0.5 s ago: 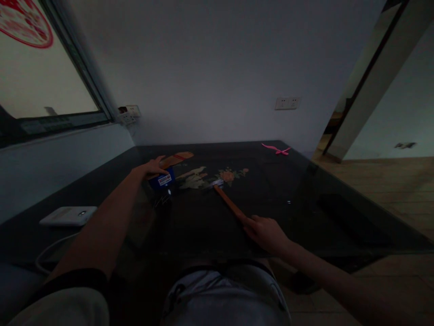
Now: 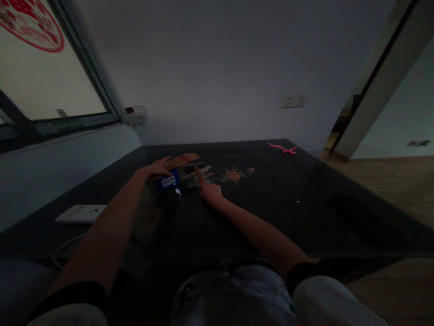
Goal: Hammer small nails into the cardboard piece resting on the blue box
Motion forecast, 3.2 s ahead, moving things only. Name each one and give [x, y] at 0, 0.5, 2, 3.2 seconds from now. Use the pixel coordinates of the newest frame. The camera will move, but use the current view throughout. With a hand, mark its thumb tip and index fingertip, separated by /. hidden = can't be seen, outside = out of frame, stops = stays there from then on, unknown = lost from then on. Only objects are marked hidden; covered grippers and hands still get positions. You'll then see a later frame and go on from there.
right hand: [201, 195]/[203, 189] [196, 188]/[199, 183] [231, 202]/[231, 198] unknown

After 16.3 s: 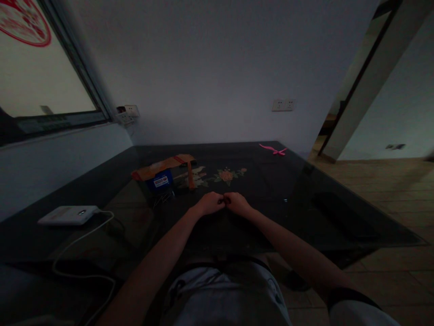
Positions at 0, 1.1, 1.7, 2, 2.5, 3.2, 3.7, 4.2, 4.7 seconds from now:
wooden-handled hammer: [191, 175] [191, 175] [189, 173] [197, 174] [232, 179] [259, 190] [259, 196] stops
brown cardboard piece with red stripes: [163, 166] [164, 165] [165, 165] [165, 166] [165, 165] [208, 169] [229, 178] stops
small blue box: [159, 180] [159, 181] [159, 182] [159, 182] [160, 182] [199, 183] [219, 191] stops
left hand: [223, 204]/[222, 206] [170, 172]/[160, 162] [170, 172]/[161, 162] [169, 172]/[161, 162] [170, 172]/[161, 162] [208, 178]/[205, 163] [228, 190]/[225, 168] [176, 183]/[176, 178] [179, 198]/[180, 189]
right hand: [223, 204]/[223, 200] [213, 202]/[213, 198] [189, 183]/[191, 179] [199, 184]/[201, 179] [237, 193]/[238, 189] [260, 207]/[259, 199] stops

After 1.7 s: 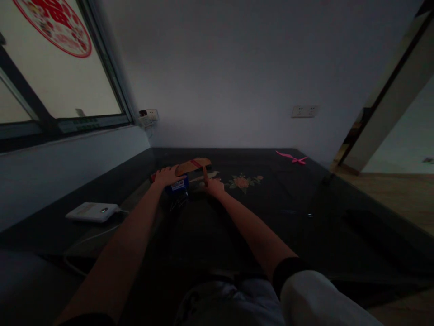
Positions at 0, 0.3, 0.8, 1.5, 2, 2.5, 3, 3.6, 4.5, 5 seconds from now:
wooden-handled hammer: [206, 178] [214, 179] [252, 187] [282, 202] [283, 208] stops
brown cardboard piece with red stripes: [182, 168] [182, 169] [182, 168] [225, 175] [249, 186] stops
small blue box: [177, 186] [177, 185] [178, 185] [220, 191] [246, 202] [258, 206] stops
left hand: [186, 176]/[178, 165] [186, 176]/[178, 165] [186, 176]/[178, 165] [226, 184]/[222, 168] [248, 199]/[245, 176] [193, 188]/[192, 182] [194, 203]/[195, 194] [219, 239]/[232, 227] [237, 240]/[248, 228] [241, 200]/[242, 174]
right hand: [204, 188]/[206, 184] [215, 189]/[216, 185] [256, 203]/[256, 198] [283, 221]/[281, 211] stops

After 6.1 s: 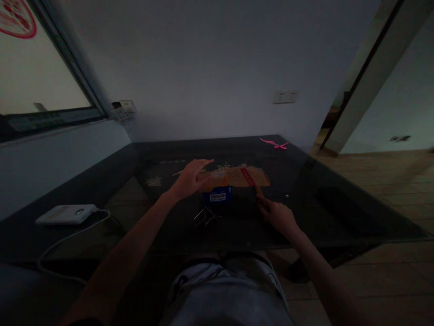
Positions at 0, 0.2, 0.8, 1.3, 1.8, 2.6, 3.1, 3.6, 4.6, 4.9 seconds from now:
wooden-handled hammer: [260, 194] [260, 194] [260, 195] [262, 195] [268, 197] stops
single small nail: hidden hidden hidden hidden hidden [210, 205] [203, 186] [204, 169] [207, 173] [207, 174]
left hand: [212, 179]/[213, 164] [206, 199]/[211, 196] [206, 214]/[215, 213] [202, 213]/[208, 210] [213, 220]/[212, 217] [206, 204]/[207, 204] [200, 188]/[201, 183] [208, 171]/[207, 164] [207, 173]/[206, 172] [207, 173]/[206, 172]
right hand: [260, 205]/[258, 198] [260, 206]/[258, 197] [259, 205]/[258, 198] [264, 208]/[261, 199] [274, 213]/[271, 199] [264, 203]/[266, 192] [264, 203]/[266, 192] [265, 202]/[267, 192] [265, 202]/[267, 191] [266, 203]/[270, 196]

